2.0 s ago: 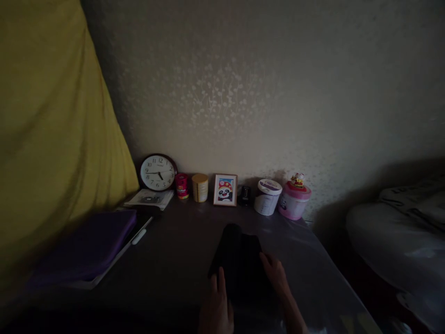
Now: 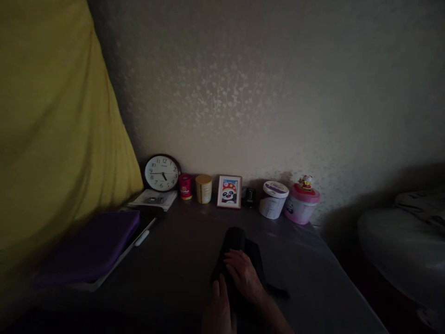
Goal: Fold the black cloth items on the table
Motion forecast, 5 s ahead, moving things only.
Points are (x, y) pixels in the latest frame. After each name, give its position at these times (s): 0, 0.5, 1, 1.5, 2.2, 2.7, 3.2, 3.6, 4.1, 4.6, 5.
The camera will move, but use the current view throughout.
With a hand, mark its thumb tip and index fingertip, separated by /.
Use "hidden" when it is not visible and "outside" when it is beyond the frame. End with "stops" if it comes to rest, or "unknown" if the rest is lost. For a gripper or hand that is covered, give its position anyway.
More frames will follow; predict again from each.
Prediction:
black folding umbrella with strap: (234, 266) (234, 266) (236, 270) (237, 271) (237, 270) (235, 271) (232, 271) (233, 276) (233, 273) (231, 269) (232, 268)
left hand: (224, 316)/(222, 278) (224, 318)/(221, 280) (224, 316)/(221, 280) (226, 309)/(219, 278) (220, 301)/(215, 271) unknown
right hand: (230, 265)/(223, 262) (237, 235)/(234, 228) (248, 237)/(246, 230) (264, 258)/(261, 256) (267, 261)/(263, 259) unknown

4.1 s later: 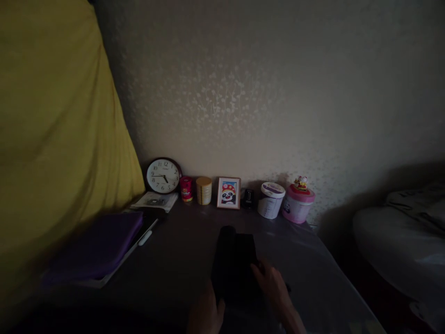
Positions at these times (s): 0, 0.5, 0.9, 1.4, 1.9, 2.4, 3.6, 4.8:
left hand: (218, 299)/(210, 280) (229, 295)/(220, 283) (230, 296)/(222, 287) (223, 300)/(224, 274) (218, 294)/(225, 272) (216, 298)/(223, 271) (220, 298)/(222, 267) (214, 299)/(221, 276)
right hand: (254, 266)/(255, 262) (230, 249)/(230, 242) (217, 254)/(217, 248) (215, 255)/(214, 261) (222, 260)/(215, 260) (225, 236)/(219, 236) (259, 254)/(255, 256) (223, 245)/(225, 238)

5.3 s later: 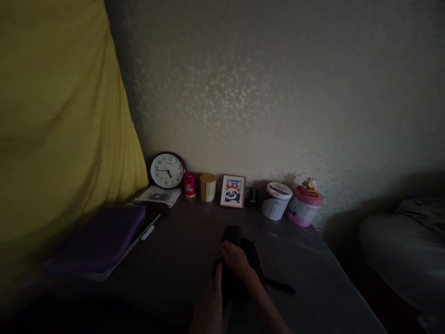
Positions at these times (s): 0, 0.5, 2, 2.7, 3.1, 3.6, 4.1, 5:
right hand: (223, 247)/(219, 252) (224, 255)/(218, 257) (263, 248)/(259, 249) (247, 243)/(245, 246) (234, 238)/(234, 235) (227, 239)/(226, 237) (223, 243)/(220, 248) (233, 232)/(231, 226)

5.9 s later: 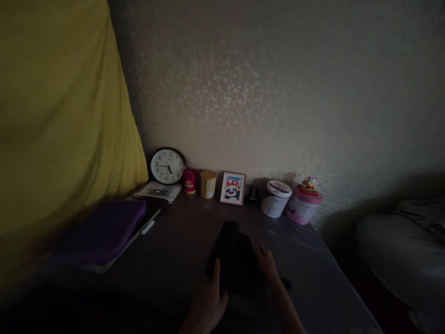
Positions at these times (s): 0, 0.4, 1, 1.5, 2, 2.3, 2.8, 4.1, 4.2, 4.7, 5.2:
left hand: (224, 290)/(216, 259) (224, 291)/(217, 260) (222, 293)/(216, 261) (222, 293)/(216, 261) (222, 294)/(216, 260) (222, 292)/(216, 261) (223, 291)/(215, 260) (222, 302)/(210, 272) (222, 300)/(211, 272) (220, 300)/(220, 271) (218, 304)/(213, 265)
right hand: (256, 246)/(251, 250) (249, 242)/(246, 244) (239, 234)/(236, 233) (234, 233)/(229, 230) (231, 232)/(232, 224) (229, 241)/(231, 232) (225, 247)/(225, 236) (219, 246)/(223, 232) (219, 245)/(222, 232) (215, 241)/(220, 232) (215, 248)/(208, 248)

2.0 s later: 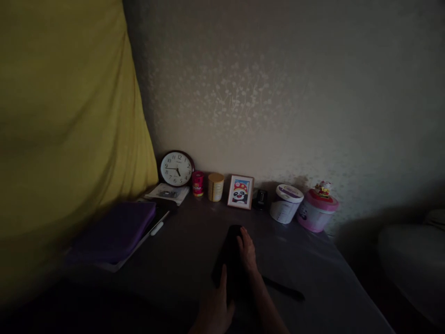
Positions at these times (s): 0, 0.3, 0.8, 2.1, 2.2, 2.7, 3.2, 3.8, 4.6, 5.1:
left hand: (229, 302)/(223, 266) (229, 300)/(223, 267) (230, 300)/(222, 266) (229, 311)/(217, 278) (229, 309)/(218, 279) (227, 309)/(227, 278) (225, 313)/(220, 271) (227, 304)/(218, 269) (225, 304)/(217, 268) (222, 304)/(215, 269)
right hand: (239, 237)/(239, 229) (236, 247)/(239, 237) (233, 253)/(232, 242) (227, 252)/(230, 237) (226, 250)/(229, 237) (222, 246)/(227, 236) (222, 253)/(215, 253) (258, 240)/(253, 240) (244, 259)/(245, 250) (231, 254)/(232, 243)

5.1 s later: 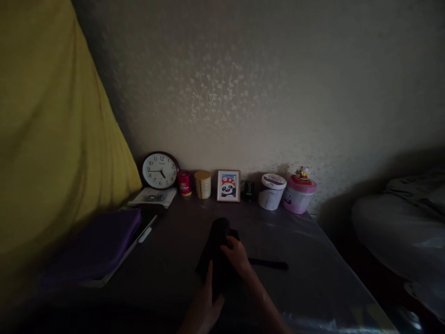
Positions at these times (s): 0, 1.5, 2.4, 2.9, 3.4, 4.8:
right hand: (224, 246)/(223, 236) (218, 259)/(210, 253) (243, 226)/(238, 227) (240, 238)/(234, 237) (235, 241)/(228, 236) (216, 245)/(215, 234)

